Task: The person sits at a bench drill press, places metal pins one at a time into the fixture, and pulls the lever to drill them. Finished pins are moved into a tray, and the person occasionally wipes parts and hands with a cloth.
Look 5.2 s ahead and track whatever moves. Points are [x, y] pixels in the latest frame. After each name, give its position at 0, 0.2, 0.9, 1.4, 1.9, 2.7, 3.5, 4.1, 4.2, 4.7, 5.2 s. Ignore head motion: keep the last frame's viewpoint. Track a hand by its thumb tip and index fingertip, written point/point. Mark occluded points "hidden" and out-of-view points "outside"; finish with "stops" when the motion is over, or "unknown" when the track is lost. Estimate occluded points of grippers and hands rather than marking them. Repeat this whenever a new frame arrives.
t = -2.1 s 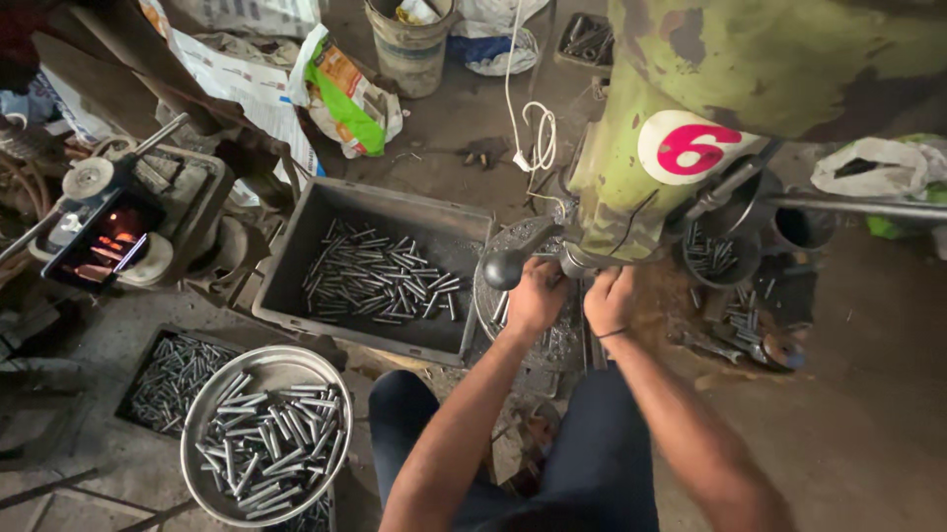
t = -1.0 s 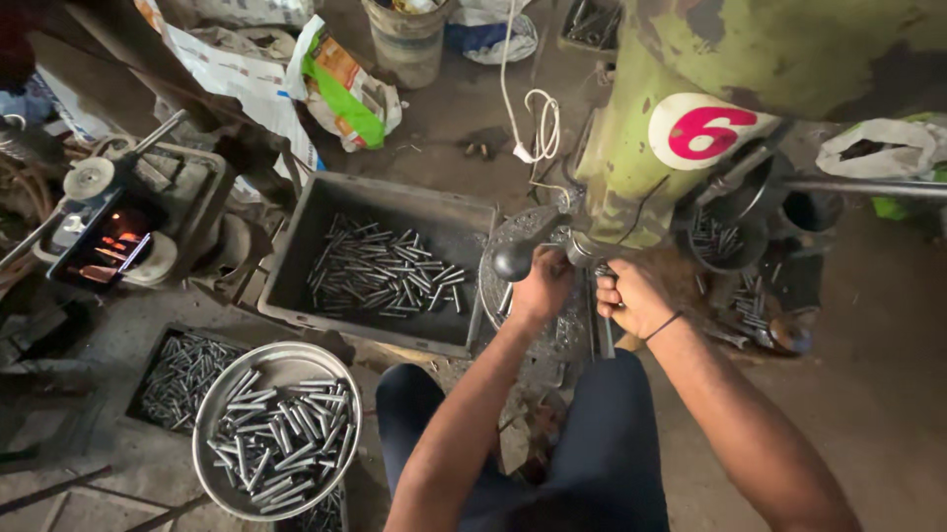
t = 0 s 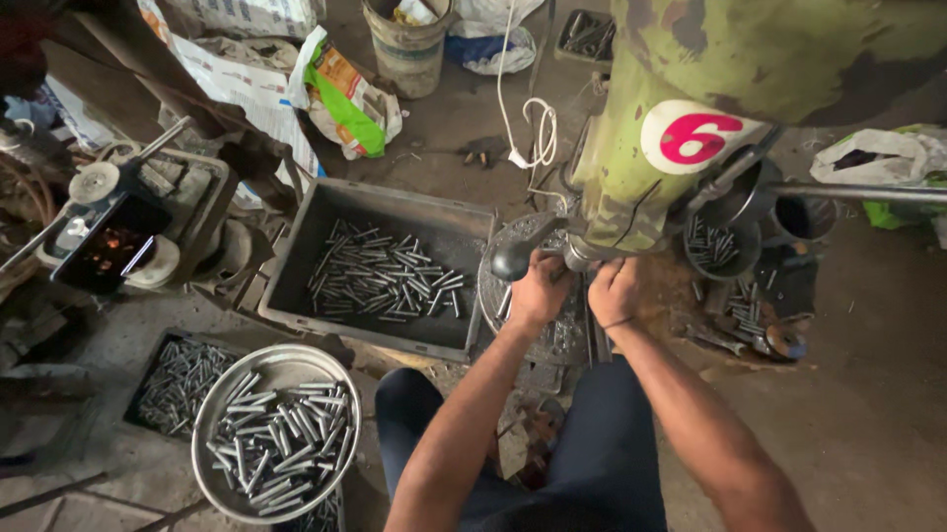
metal T-handle chuck key: [604, 267] [603, 267] [597, 269] [600, 275] [602, 274] [592, 275] [594, 282] [596, 281] [595, 282] [590, 288] [584, 282]
right hand: [617, 249]/[613, 247] [615, 250]/[621, 236] [603, 263]/[602, 263] [610, 261]/[607, 274] [599, 258]/[605, 270] [607, 249]/[596, 263] [604, 265]/[590, 285] [572, 277]/[597, 269] [574, 277]/[600, 267] [606, 269]/[594, 291] [601, 269]/[586, 282]

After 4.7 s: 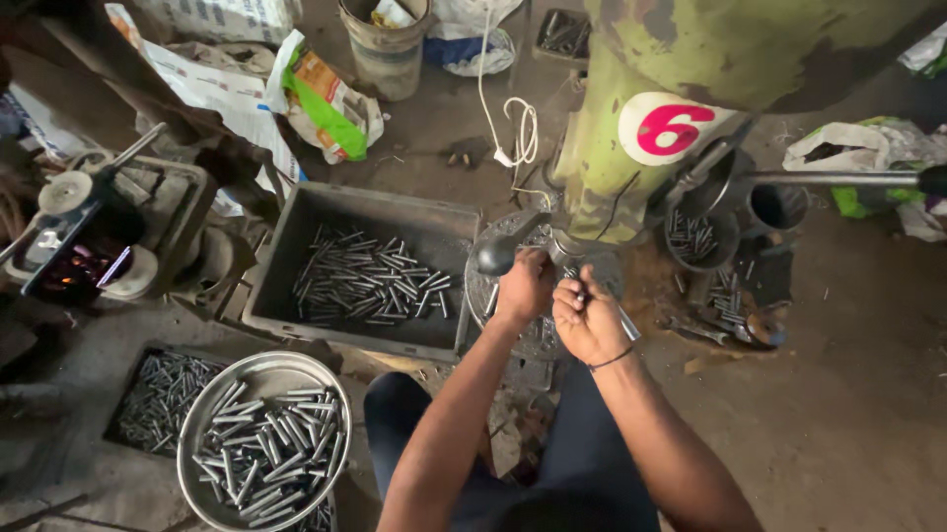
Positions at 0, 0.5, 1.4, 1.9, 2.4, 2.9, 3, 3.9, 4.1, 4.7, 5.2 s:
right hand: [590, 264]/[579, 285] [586, 263]/[571, 277] [597, 265]/[588, 279] [567, 275]/[584, 270] [581, 285]/[589, 279] [584, 276]/[583, 276] [583, 277]/[582, 277] [575, 282]/[581, 285] [581, 270]/[579, 275] [557, 288]/[558, 290] [576, 268]/[571, 275]

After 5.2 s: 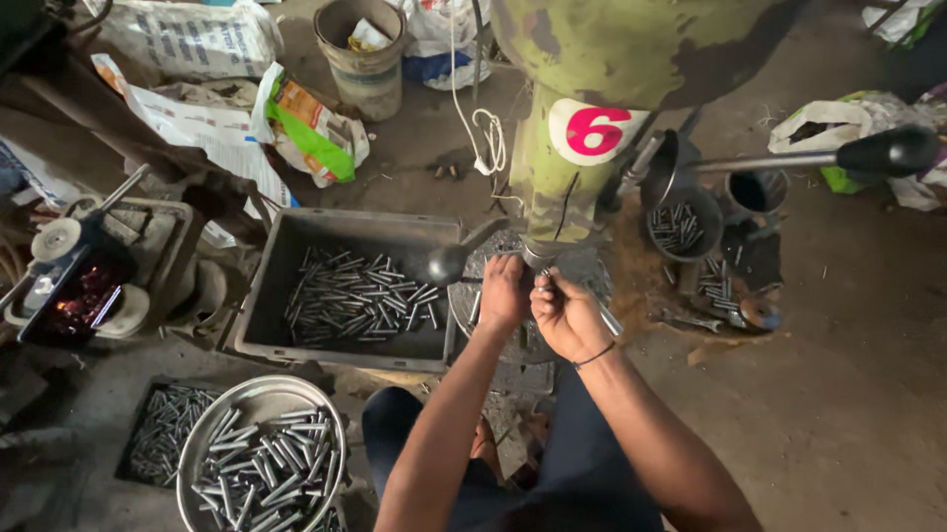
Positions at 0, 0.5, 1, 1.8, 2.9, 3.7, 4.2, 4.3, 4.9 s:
metal T-handle chuck key: [546, 281] [546, 282] [546, 279] [534, 330] stops
thin drill bit: hidden hidden hidden hidden [555, 291] [539, 367] [549, 372] [549, 370] [545, 360]
left hand: [529, 271]/[523, 265] [527, 278]/[523, 271] [517, 278]/[510, 276] [499, 346]/[496, 342] [522, 370]/[522, 377] [526, 372]/[534, 383] [531, 381]/[540, 400] [529, 378]/[536, 398] [531, 370]/[540, 382]
right hand: [556, 269]/[552, 276] [539, 275]/[538, 284] [540, 283]/[549, 275] [536, 341]/[529, 328] [559, 316]/[547, 318] [550, 340]/[544, 351] [567, 353]/[558, 361] [566, 350]/[558, 358] [550, 346]/[548, 351]

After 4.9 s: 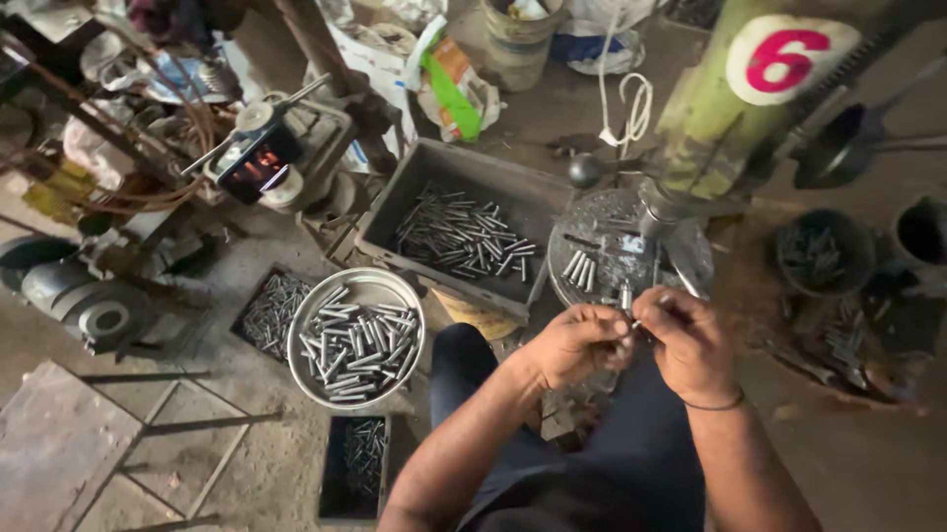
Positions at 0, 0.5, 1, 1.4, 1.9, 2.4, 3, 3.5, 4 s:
thin drill bit: [636, 321] [731, 288] [704, 325] [695, 368] [696, 377] [679, 380] [641, 369] [629, 380] [614, 392]
pink and teal cloth: [210, 4] [210, 4] [210, 4] [210, 4] [210, 4] [210, 4] [210, 4] [210, 4] outside
left hand: [620, 325]/[625, 339] [607, 333]/[612, 343] [553, 320]/[540, 317] [539, 383]/[545, 414] [537, 393]/[538, 384] [539, 373]/[531, 366] [457, 274]/[438, 253] [197, 35]/outside outside
right hand: [646, 309]/[642, 314] [750, 290]/[728, 293] [714, 320]/[712, 329] [701, 360]/[703, 374] [705, 369]/[703, 382] [685, 371]/[684, 387] [641, 362]/[636, 375] [612, 387]/[620, 385] [593, 384]/[597, 390]

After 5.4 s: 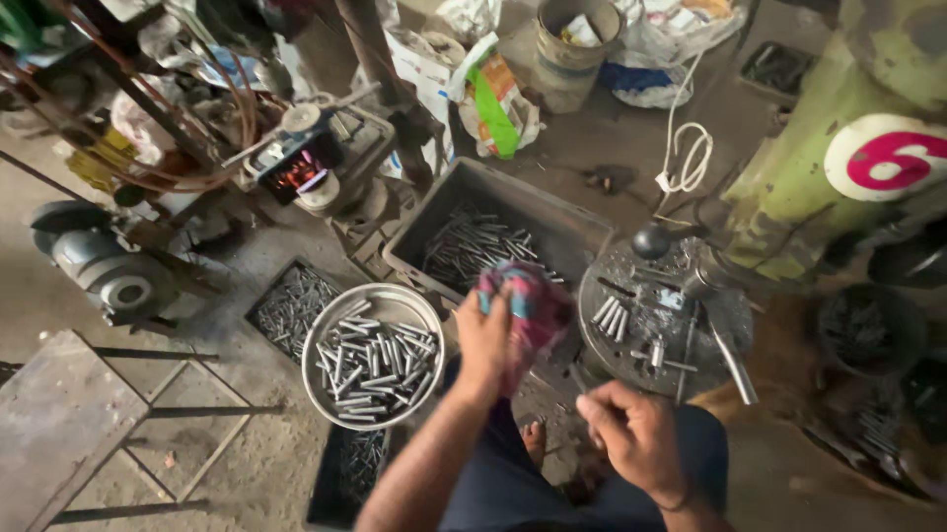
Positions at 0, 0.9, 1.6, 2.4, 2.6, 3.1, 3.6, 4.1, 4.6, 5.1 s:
pink and teal cloth: [524, 313] [612, 377] [600, 374] [575, 351] [571, 356] [569, 347] [576, 355] [575, 388] [572, 415] [566, 468]
left hand: [517, 299]/[525, 295] [620, 404]/[622, 414] [561, 345]/[622, 334] [562, 353]/[573, 342] [564, 351]/[572, 345] [545, 341]/[558, 336] [568, 351]/[579, 356] [581, 395]/[586, 378] [567, 378]/[584, 389] [551, 413]/[552, 415]
right hand: [589, 393]/[588, 403] [635, 324]/[626, 335] [618, 342]/[620, 341] [585, 376]/[590, 361] [579, 385]/[578, 371] [595, 390]/[598, 390] [594, 390]/[599, 375] [590, 389]/[596, 358] [596, 413]/[597, 382] [585, 472]/[603, 479]

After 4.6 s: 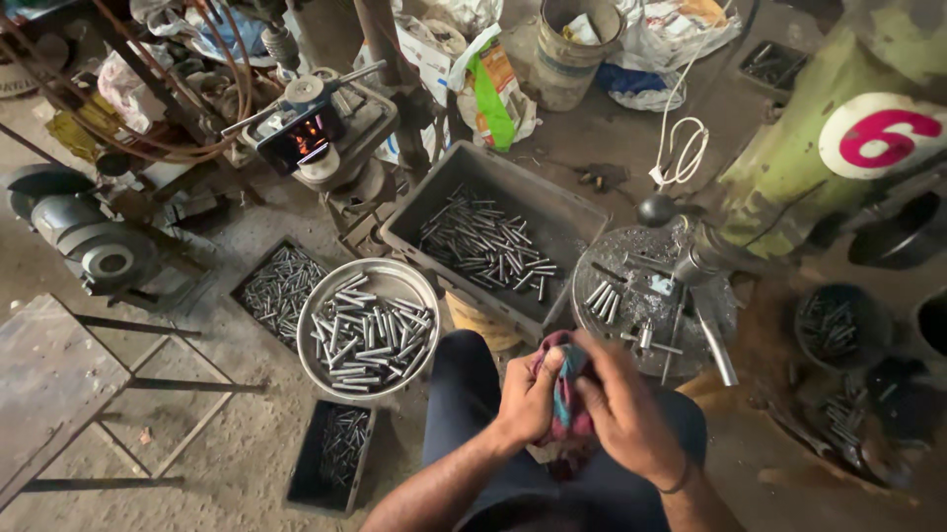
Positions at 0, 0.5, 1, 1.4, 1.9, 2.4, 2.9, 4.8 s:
pink and teal cloth: [564, 387] [557, 434] [556, 457] [549, 455] [568, 430] [589, 424] [576, 446] outside
left hand: [560, 353]/[575, 365] [544, 385]/[543, 388] [537, 420]/[546, 413] [535, 426]/[538, 400] [567, 413]/[567, 376] [576, 410]/[574, 407] [567, 428]/[582, 418] outside
right hand: [588, 383]/[590, 355] [575, 438]/[592, 445] [569, 490]/[571, 467] [557, 473]/[560, 451] [591, 431]/[589, 426] [612, 405]/[620, 413] [606, 408]/[619, 431] unknown

